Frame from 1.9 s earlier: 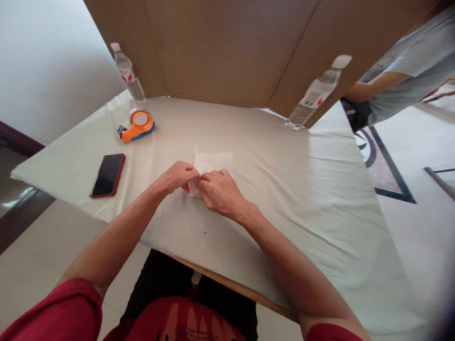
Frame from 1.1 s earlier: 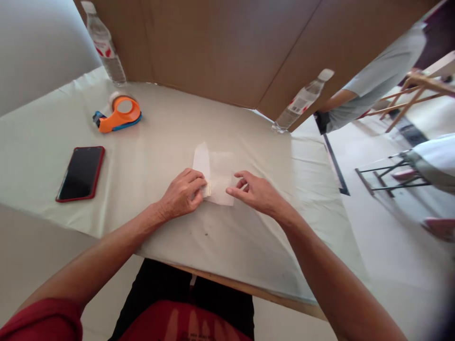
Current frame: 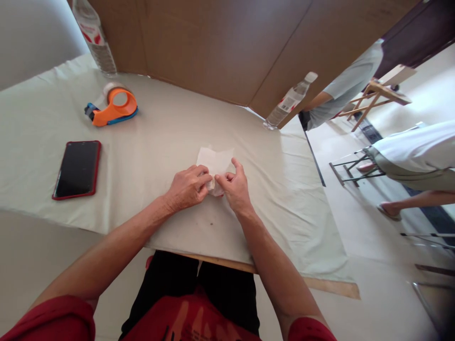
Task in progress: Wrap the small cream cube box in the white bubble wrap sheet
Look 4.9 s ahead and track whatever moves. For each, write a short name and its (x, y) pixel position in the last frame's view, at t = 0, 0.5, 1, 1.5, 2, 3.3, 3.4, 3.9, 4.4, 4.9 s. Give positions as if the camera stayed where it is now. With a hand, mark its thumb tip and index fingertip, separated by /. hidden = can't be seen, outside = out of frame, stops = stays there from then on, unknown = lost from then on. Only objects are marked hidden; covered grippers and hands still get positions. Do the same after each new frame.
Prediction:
white bubble wrap sheet: (215, 168) (211, 166) (209, 164) (208, 167) (208, 165) (210, 165) (210, 165) (208, 165) (207, 168) (210, 180)
left hand: (202, 184)/(209, 183) (202, 184)/(212, 179) (206, 180)/(204, 175) (205, 180)/(204, 179) (204, 180)/(211, 171) (206, 180)/(215, 175) (206, 180)/(215, 175) (205, 180)/(212, 174) (202, 178)/(199, 166) (204, 178)/(204, 171)
right hand: (217, 175)/(231, 159) (215, 174)/(227, 159) (209, 187)/(210, 160) (219, 170)/(223, 162) (208, 164)/(211, 162) (209, 154)/(208, 156) (210, 154)/(208, 156) (209, 152)/(204, 155) (210, 158)/(205, 160) (210, 179)/(201, 175)

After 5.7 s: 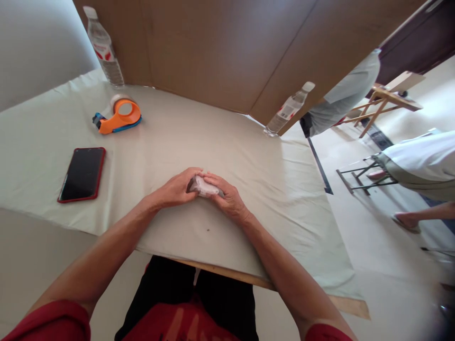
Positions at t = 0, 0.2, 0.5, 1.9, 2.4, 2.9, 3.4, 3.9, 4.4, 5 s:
small cream cube box: hidden (205, 186) (202, 193) (204, 193) (204, 196) (204, 193) stops
left hand: (195, 192)/(204, 175) (200, 185)/(202, 176) (199, 177)/(195, 173) (203, 196)/(201, 186) (204, 195)/(203, 190) (205, 187)/(200, 192) (204, 187)/(201, 183) (203, 191)/(202, 186) (203, 191)/(203, 185) (205, 193)/(203, 182)
right hand: (206, 192)/(201, 179) (208, 179)/(204, 179) (207, 178)/(204, 182) (212, 182)/(204, 185) (212, 184)/(204, 186) (213, 184)/(207, 182) (205, 191)/(203, 189) (206, 177)/(204, 174) (208, 177)/(210, 179) (210, 178)/(210, 183)

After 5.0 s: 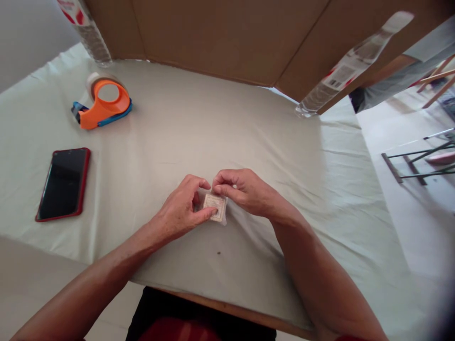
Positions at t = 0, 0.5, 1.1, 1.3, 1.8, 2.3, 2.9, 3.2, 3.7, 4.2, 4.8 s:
left hand: (212, 207)/(209, 191) (215, 201)/(213, 192) (213, 201)/(212, 194) (213, 201)/(212, 194) (214, 202)/(211, 195) (214, 201)/(211, 195) (212, 200)/(209, 187) (196, 182)/(195, 181) (198, 186)/(197, 192) (203, 195)/(205, 195) (207, 202)/(210, 199)
right hand: (218, 188)/(219, 195) (221, 195)/(217, 205) (223, 200)/(212, 196) (223, 204)/(211, 202) (216, 205)/(210, 195) (218, 205)/(213, 195) (229, 202)/(224, 186) (238, 184)/(234, 177) (219, 204)/(220, 186) (216, 204)/(217, 186) (228, 189)/(225, 194)

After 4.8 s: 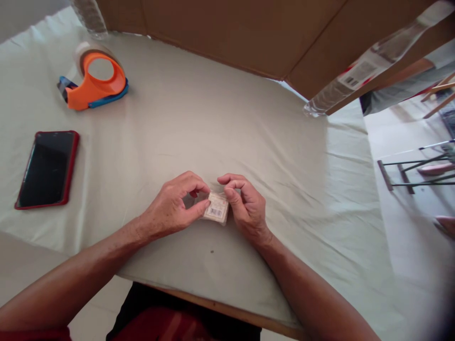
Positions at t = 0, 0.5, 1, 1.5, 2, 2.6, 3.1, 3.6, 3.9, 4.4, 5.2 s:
small cream cube box: (216, 208) (214, 206) (217, 212) (221, 211) (216, 202) (218, 210) (218, 224) (218, 224) (215, 202) (217, 203) (212, 205)
white bubble wrap sheet: (216, 207) (214, 206) (217, 208) (225, 201) (219, 192) (224, 191) (223, 202) (222, 192) (226, 179) (225, 179) (213, 205)
left hand: (204, 199)/(207, 197) (203, 197)/(204, 196) (204, 203)/(207, 200) (211, 222)/(216, 175) (208, 212)/(206, 165) (210, 203)/(206, 192) (211, 204)/(217, 195) (206, 198)/(215, 176) (205, 192)/(200, 167) (213, 195)/(208, 188) (189, 231)/(194, 231)
right hand: (227, 188)/(224, 192) (218, 198)/(215, 198) (226, 188)/(224, 195) (244, 174)/(239, 182) (241, 186)/(231, 170) (239, 174)/(243, 191) (247, 170)/(244, 174) (232, 187)/(237, 178) (242, 174)/(242, 177) (236, 179)/(234, 179) (257, 189)/(254, 183)

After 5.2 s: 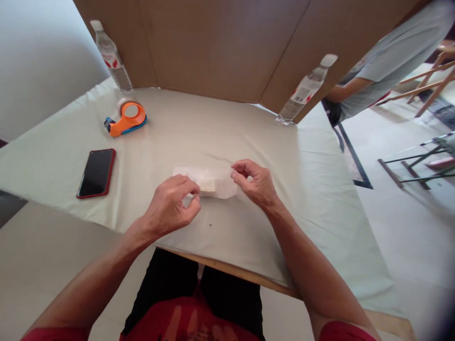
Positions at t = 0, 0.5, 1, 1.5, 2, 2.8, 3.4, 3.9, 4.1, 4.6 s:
small cream cube box: (207, 187) (207, 187) (207, 187) (207, 187) (261, 171) (265, 187) (265, 187) (265, 185) (259, 183) (205, 185)
white bubble wrap sheet: (207, 182) (207, 183) (208, 170) (205, 184) stops
left hand: (191, 194)/(195, 195) (188, 187)/(196, 178) (198, 173)/(198, 176) (199, 197)/(199, 177) (206, 211)/(203, 176) (201, 214)/(202, 181) (204, 217)/(203, 181) (193, 189)/(197, 174) (192, 188)/(198, 177) (192, 191)/(198, 178)
right hand: (235, 171)/(234, 169) (226, 189)/(220, 191) (224, 180)/(218, 178) (216, 195)/(214, 187) (252, 179)/(255, 163) (333, 240)/(344, 232) (337, 238)/(344, 217) (261, 190)/(266, 172) (252, 190)/(256, 173) (203, 194)/(200, 175)

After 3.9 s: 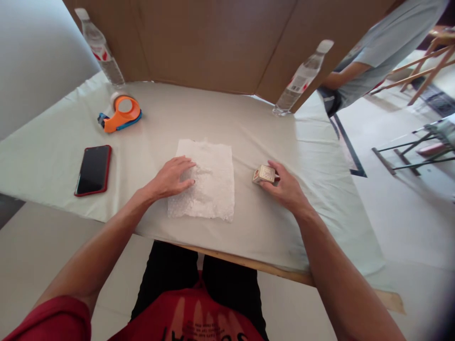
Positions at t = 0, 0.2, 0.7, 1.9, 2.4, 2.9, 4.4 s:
small cream cube box: (264, 175) (259, 173) (205, 178) (203, 177) (202, 176) (202, 177) (194, 176)
white bubble wrap sheet: (203, 179) (203, 179) (203, 179) (204, 172) (202, 164) stops
left hand: (193, 182)/(197, 167) (192, 182)/(197, 171) (192, 185)/(198, 171) (190, 177)/(194, 172) (198, 180)/(194, 178) (199, 176)/(194, 179) (187, 174)/(187, 170)
right hand: (261, 181)/(265, 163) (252, 180)/(256, 163) (204, 187)/(200, 168) (212, 199)/(209, 202) (209, 173)/(209, 176) (207, 172)/(208, 175) (201, 186)/(198, 181)

